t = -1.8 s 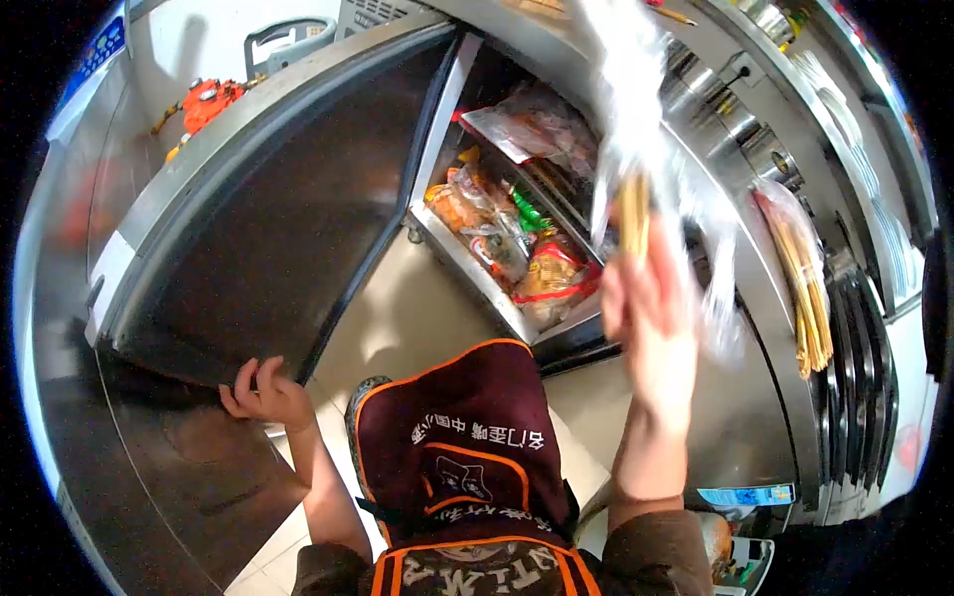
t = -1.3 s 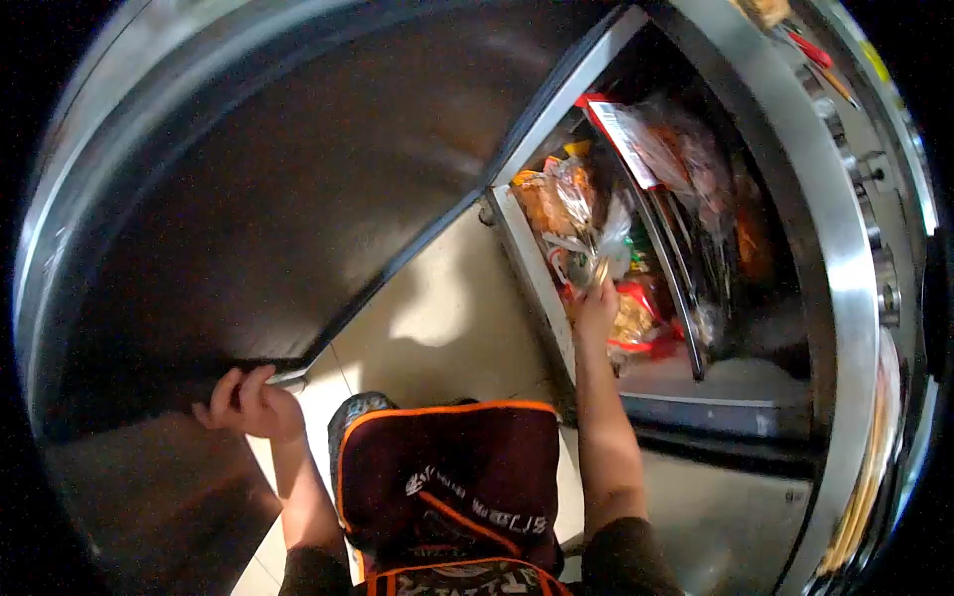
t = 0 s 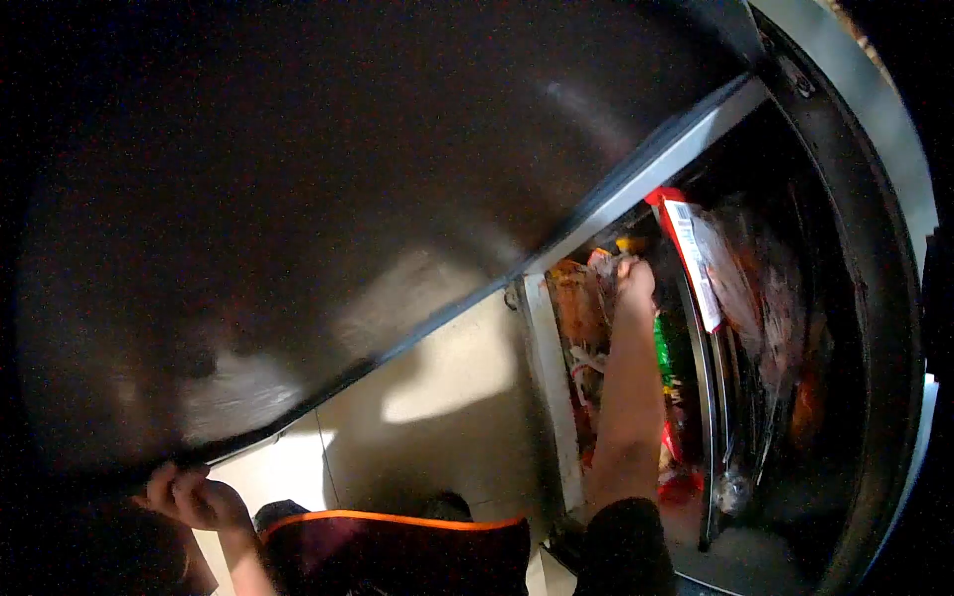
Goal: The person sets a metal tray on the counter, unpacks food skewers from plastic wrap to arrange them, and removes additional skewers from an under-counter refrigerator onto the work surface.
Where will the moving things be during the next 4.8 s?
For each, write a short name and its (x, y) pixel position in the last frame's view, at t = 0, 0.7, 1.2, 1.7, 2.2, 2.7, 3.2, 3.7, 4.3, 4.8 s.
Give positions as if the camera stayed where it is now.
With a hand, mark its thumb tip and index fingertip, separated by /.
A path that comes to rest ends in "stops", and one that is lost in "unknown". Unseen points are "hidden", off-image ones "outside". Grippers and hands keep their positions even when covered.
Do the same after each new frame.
stainless steel refrigerator door: (313, 194) hidden hidden hidden hidden hidden hidden hidden (186, 409) (291, 255)
bag of pink meat on long bamboo skewers: hidden hidden hidden hidden hidden hidden outside (638, 375) (680, 366) (686, 352)
left hand: (188, 473)/(203, 473) (196, 487)/(213, 488) (195, 506)/(207, 499) (194, 498)/(204, 495) (197, 504)/(203, 496) (198, 524)/(213, 529) (202, 534)/(221, 541) (174, 505)/(197, 515) (177, 508)/(192, 503) (186, 496)/(176, 477)
right hand: (620, 250)/(617, 254) (581, 341)/(580, 322) unknown

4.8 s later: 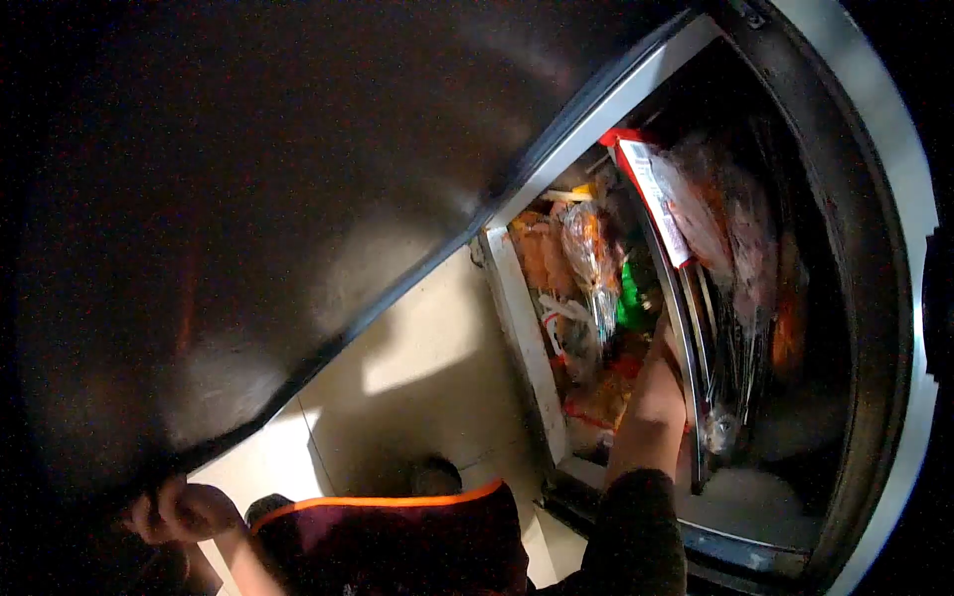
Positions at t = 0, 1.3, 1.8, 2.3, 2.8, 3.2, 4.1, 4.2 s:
stainless steel refrigerator door: (253, 209) (363, 228) (352, 288) (394, 364) (495, 334) stops
left hand: (178, 491)/(167, 474) (201, 452)/(206, 442) (218, 549)/(179, 512) outside unknown

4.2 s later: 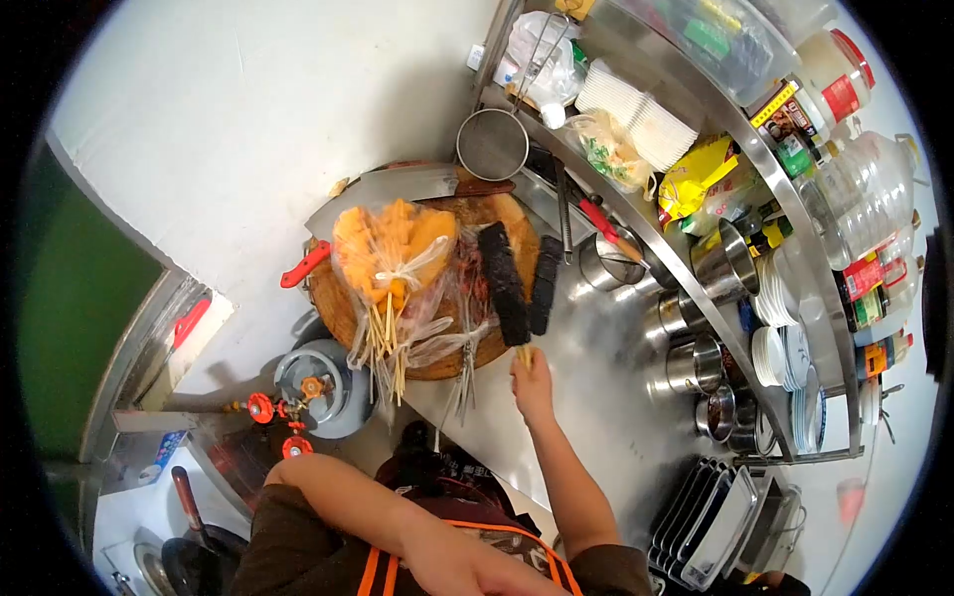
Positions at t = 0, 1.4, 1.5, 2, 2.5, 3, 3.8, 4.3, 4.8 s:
stainless steel refrigerator door: (451, 419) (451, 419) (451, 419) (451, 419) (451, 419) (451, 419) (467, 409) (398, 442) (359, 468)
bunch of black food skewers: (517, 288) (587, 367) stops
bag of yellow-orange skewers: (392, 253) (384, 254) (383, 253) (387, 245) (534, 316) (619, 496) (594, 571) (537, 584) (480, 502)
left hand: outside (363, 345)/(365, 335) (363, 344)/(367, 332) (335, 407)/(338, 395) (350, 432)/(342, 427) (498, 519)/(494, 517) (545, 501)/(564, 500) (418, 573)/(427, 559) (406, 577)/(412, 551)
right hand: (514, 358)/(516, 359) (378, 310)/(374, 321) (369, 314)/(369, 322) (411, 293)/(407, 303) (556, 398)/(544, 397) (618, 546)/(610, 542) outside outside (494, 532)/(494, 530)

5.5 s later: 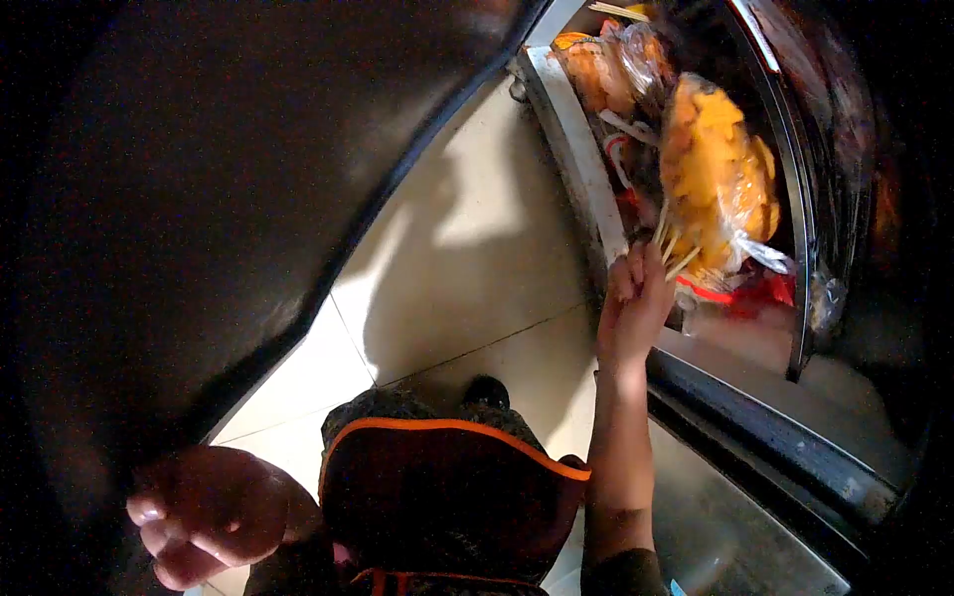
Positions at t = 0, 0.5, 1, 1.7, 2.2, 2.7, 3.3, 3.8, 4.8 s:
stainless steel refrigerator door: (209, 194) (228, 174) (229, 163) (228, 119) (153, 29) hidden hidden hidden hidden
bag of yellow-orange skewers: (715, 179) (769, 206) (765, 195) (747, 174) hidden hidden hidden hidden hidden
left hand: (179, 531)/(162, 533) (167, 538)/(143, 520) (184, 527)/(155, 523) (197, 530)/(164, 531) (222, 535)/(197, 540) outside unknown
right hand: (652, 248)/(644, 260) (751, 195)/(748, 197) (745, 171)/(731, 166) (686, 161)/(678, 165) unknown

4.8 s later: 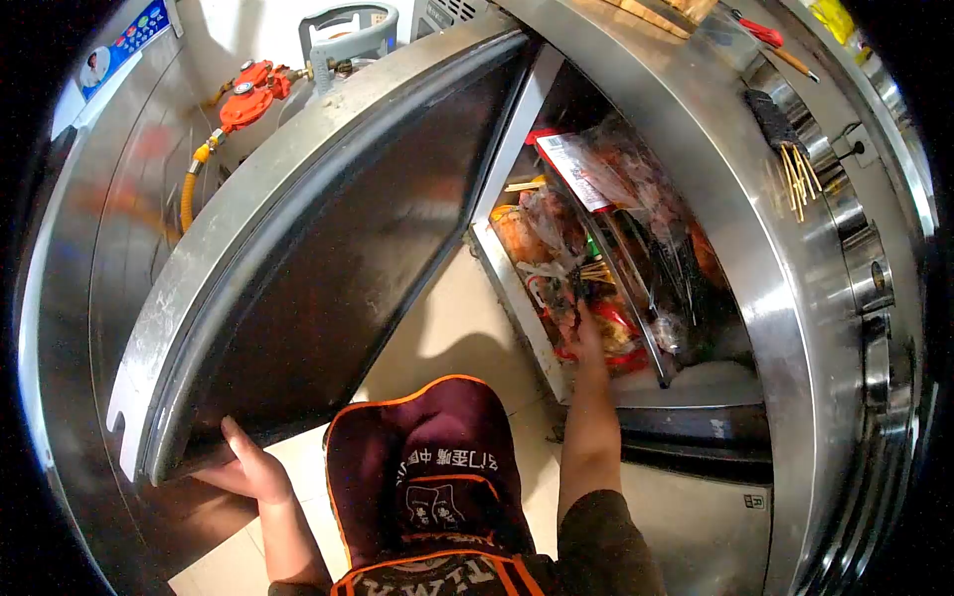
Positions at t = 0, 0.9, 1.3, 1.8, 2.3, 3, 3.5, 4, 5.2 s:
stainless steel refrigerator door: (335, 261) (324, 267) (331, 269) (336, 262) (338, 256) (331, 240) (292, 302) (330, 259) (343, 264)
bag of red-and-white meat skewers: outside outside outside outside outside hidden (462, 177) (565, 243) hidden
left hand: (219, 419)/(168, 423) (219, 420)/(169, 430) (234, 431)/(185, 433) (238, 441)/(188, 447) (250, 434)/(193, 439) (244, 428)/(186, 433) (228, 423)/(175, 428) (225, 425)/(170, 437) (243, 436)/(185, 450)
right hand: (580, 303)/(569, 302) (556, 299)/(569, 294) (573, 293)/(589, 281) (565, 294)/(573, 274) outside outside (520, 427)/(489, 417) (577, 324)/(571, 341) (550, 28)/(564, 2)

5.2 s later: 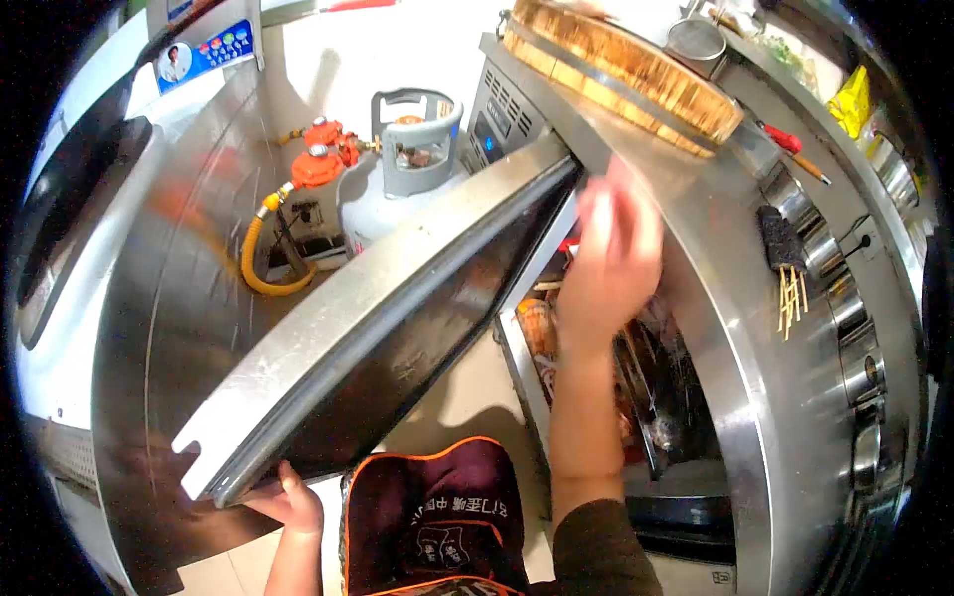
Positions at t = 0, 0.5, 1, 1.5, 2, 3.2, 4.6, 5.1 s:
stainless steel refrigerator door: (395, 343) (393, 344) (383, 335) (363, 382) (388, 349) (382, 337) (411, 331) (596, 302)
bag of orange-red food on metal skewers: hidden outside outside (516, 285) (553, 370) (575, 327) (620, 292) hidden
left hand: (279, 464)/(221, 463) (294, 470)/(232, 469) (278, 455)/(224, 451) (270, 448)/(218, 442) (271, 454)/(216, 448) (270, 457)/(217, 451) (283, 472)/(234, 458) outside
right hand: (595, 197)/(609, 172) outside (570, 69)/(544, 56) (544, 517)/(530, 515) (565, 476)/(555, 474) (592, 376)/(601, 360) (412, 398)/(424, 352) outside/(498, 551)

